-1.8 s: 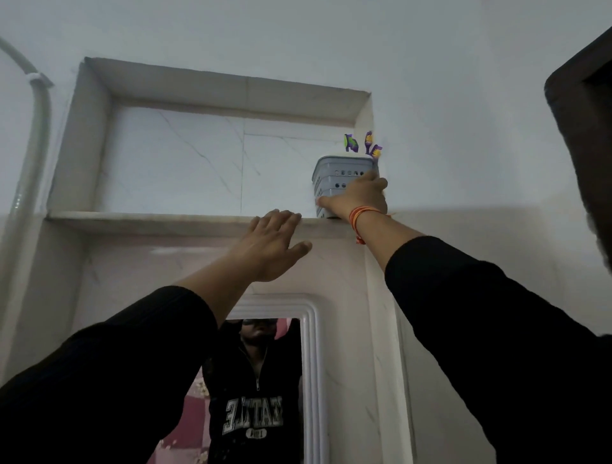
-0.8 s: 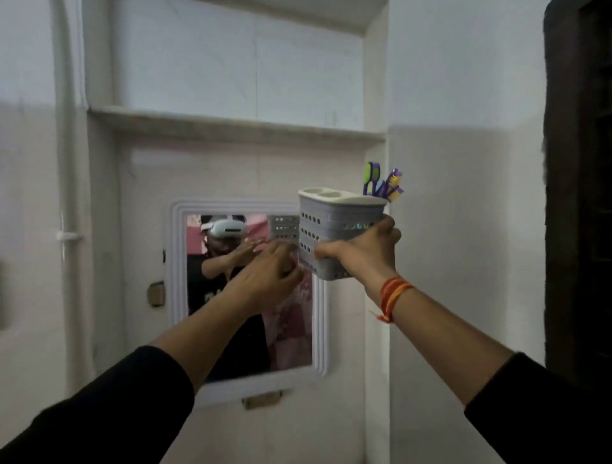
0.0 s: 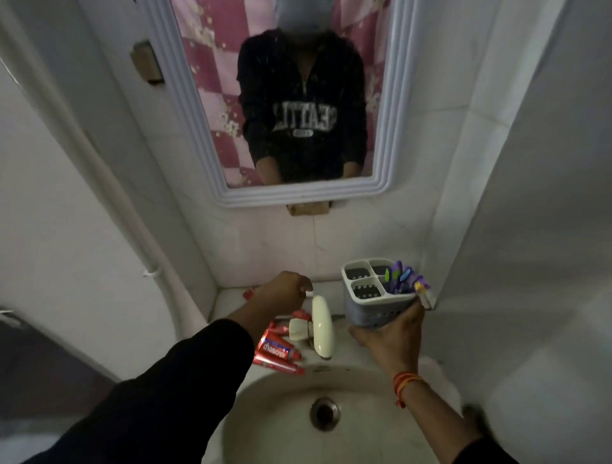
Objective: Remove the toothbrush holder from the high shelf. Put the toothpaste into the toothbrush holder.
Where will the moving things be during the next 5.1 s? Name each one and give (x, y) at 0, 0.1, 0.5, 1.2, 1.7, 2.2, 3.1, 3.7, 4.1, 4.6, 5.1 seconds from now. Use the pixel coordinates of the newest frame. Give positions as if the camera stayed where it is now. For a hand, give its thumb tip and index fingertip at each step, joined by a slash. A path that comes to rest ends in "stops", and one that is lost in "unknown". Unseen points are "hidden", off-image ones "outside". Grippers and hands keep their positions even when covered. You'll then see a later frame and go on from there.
gray toothbrush holder with toothbrushes: (379, 294) (373, 304) (370, 322) (369, 325) (369, 333) (372, 333) (371, 325) (371, 325) (371, 325) (373, 334) (372, 323)
small red toothpaste tube: (300, 315) (300, 315) (300, 313) (331, 266) (373, 306) hidden hidden hidden hidden hidden hidden
red and purple toothpaste tube with white cap: hidden (294, 283) (294, 283) (294, 283) (294, 283) (294, 283) (315, 278) (325, 275) (362, 268) (388, 303) (384, 300)
left hand: (297, 297)/(307, 292) (298, 307)/(305, 296) (295, 304)/(293, 305) (332, 271)/(329, 259) (380, 292)/(369, 288) (385, 286)/(373, 287) (313, 285)/(319, 276) (321, 292)/(326, 269) (358, 271)/(372, 260) (378, 291)/(380, 288) (314, 280)/(307, 279)
right hand: (347, 331)/(406, 293) (344, 341)/(399, 307) (339, 362)/(391, 333) (344, 364)/(372, 334) (344, 356)/(373, 331) (352, 363)/(377, 331) (351, 358)/(378, 328) (353, 362)/(376, 331) (353, 358)/(378, 330) (353, 360)/(382, 330) (352, 356)/(378, 327)

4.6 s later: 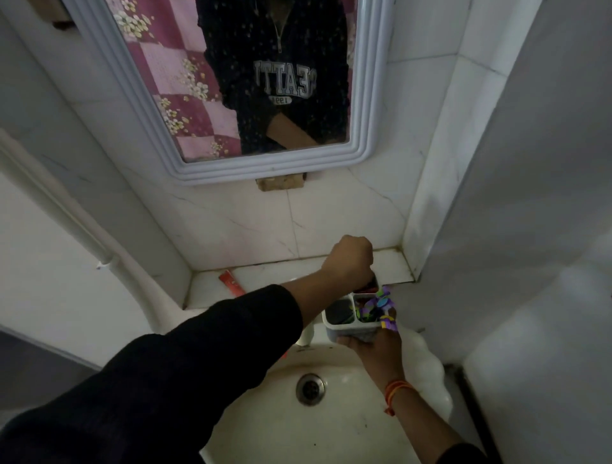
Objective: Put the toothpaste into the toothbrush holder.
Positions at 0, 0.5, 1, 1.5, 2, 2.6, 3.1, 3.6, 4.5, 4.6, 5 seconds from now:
slim red toothpaste tube: (231, 283) (231, 283) (234, 271) (280, 257) (325, 250) (349, 264) (342, 295) (331, 297) (317, 292) stops
small red toothpaste tube: (258, 312) (258, 312) (258, 312) (258, 312) (258, 312) (258, 312) (258, 312) (258, 312) (271, 293) (269, 280) (310, 254)
left hand: (359, 269)/(362, 266) (291, 260)/(285, 259) (260, 293)/(230, 274) (286, 252)/(288, 259) (326, 239)/(337, 242) (344, 226)/(342, 231) (331, 287)/(330, 277) (323, 279)/(322, 268) (272, 294)/(263, 286) (269, 285)/(262, 276) (303, 257)/(315, 240)
right hand: (334, 341)/(365, 307) (333, 338)/(360, 305) (337, 336)/(352, 333) (338, 343)/(362, 313) stops

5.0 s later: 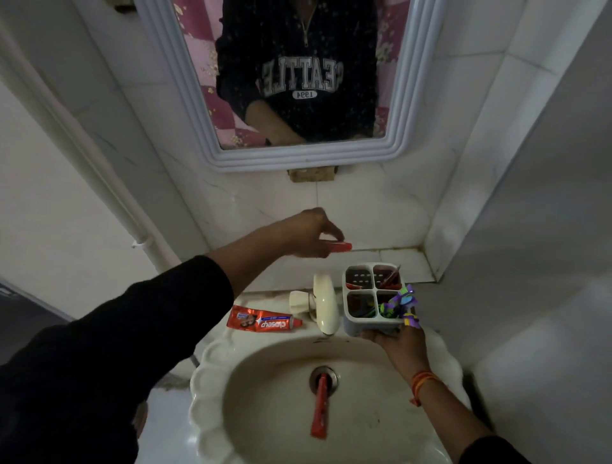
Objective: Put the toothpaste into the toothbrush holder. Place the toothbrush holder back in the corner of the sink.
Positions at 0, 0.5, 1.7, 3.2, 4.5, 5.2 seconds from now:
small red toothpaste tube: (336, 247) (358, 280) hidden hidden hidden hidden
wide red Closeup toothpaste tube: (263, 320) (263, 320) (278, 315) (357, 303) stops
slim red toothpaste tube: (320, 408) (320, 408) (320, 408) (320, 408) (309, 371) (374, 280)
left hand: (330, 249)/(341, 233) (357, 273)/(360, 264) (259, 319)/(265, 304) (342, 269)/(342, 269) (301, 369)/(312, 374) (371, 260)/(374, 254)

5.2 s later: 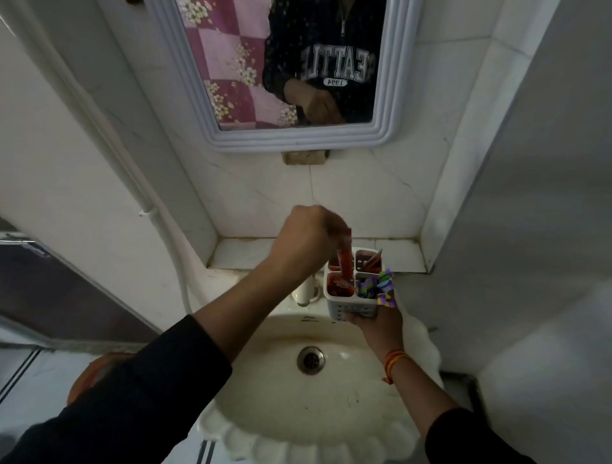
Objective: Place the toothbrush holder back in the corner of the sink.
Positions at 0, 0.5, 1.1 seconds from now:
gray toothbrush holder with toothbrushes: (355, 282) (355, 283) (389, 235)
red and purple toothpaste tube with white cap: (371, 260) (371, 261) (401, 211)
wide red Closeup toothpaste tube: (339, 285) (339, 286) (375, 232)
left hand: (344, 236)/(348, 231) (356, 243)/(328, 255) (381, 186)/(382, 209)
right hand: (342, 316)/(365, 287) (344, 317)/(365, 287) (390, 263)/(404, 245)

